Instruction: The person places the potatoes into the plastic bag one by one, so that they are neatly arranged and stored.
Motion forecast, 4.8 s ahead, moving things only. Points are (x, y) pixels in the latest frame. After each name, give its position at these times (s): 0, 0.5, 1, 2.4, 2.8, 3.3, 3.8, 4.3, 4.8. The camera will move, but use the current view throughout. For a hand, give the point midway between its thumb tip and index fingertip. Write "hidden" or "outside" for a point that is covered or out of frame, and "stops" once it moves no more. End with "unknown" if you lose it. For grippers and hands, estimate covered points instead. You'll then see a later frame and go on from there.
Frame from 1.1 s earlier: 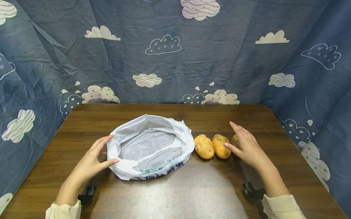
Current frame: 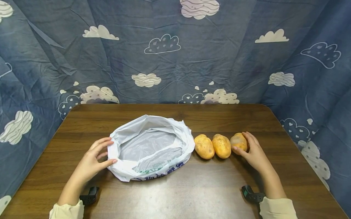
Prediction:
yellow potato: (239, 144) (241, 140) (239, 134) (179, 114) (159, 123) (143, 138) (136, 149) (136, 152) (135, 153)
right hand: (242, 139) (245, 137) (243, 132) (183, 115) (162, 123) (147, 139) (139, 148) (139, 152) (140, 149)

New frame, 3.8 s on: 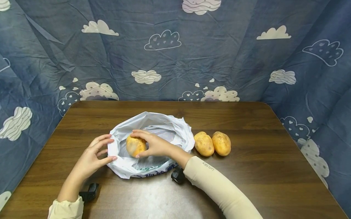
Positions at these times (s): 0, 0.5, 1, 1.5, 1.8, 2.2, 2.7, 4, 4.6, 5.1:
right hand: (139, 146) (139, 149) (139, 146) (146, 137) (154, 131) (167, 127) (185, 125) (221, 130) (228, 137) (227, 139)

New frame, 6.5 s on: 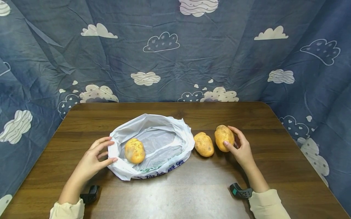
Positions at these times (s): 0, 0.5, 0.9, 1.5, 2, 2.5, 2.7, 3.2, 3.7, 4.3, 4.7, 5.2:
yellow potato: (224, 138) (222, 137) (212, 134) (194, 132) (173, 133) (159, 137) (155, 139) (151, 143) stops
right hand: (231, 134) (228, 133) (218, 130) (200, 129) (178, 129) (162, 133) (158, 136) (153, 139) (153, 141) (154, 139) (157, 137) (165, 133)

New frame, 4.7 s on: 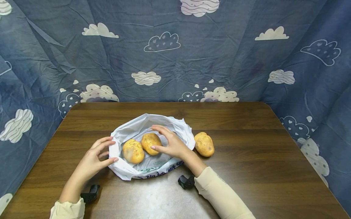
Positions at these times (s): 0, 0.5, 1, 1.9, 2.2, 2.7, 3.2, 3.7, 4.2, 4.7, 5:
right hand: (157, 137) (165, 132) (177, 131) (198, 131) (206, 133) (212, 136) (211, 142) (210, 143) (211, 142) (212, 141) (214, 140)

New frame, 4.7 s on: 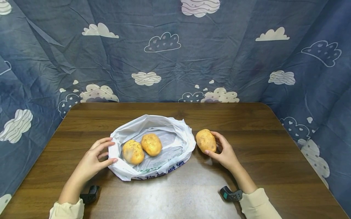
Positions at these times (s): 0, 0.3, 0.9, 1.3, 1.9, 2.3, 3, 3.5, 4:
yellow potato: (206, 142) (207, 141) (203, 139) (199, 138) (186, 138) (178, 137) (169, 136) stops
right hand: (213, 141) (214, 140) (211, 139) (206, 138) (193, 137) (184, 136) (174, 135) stops

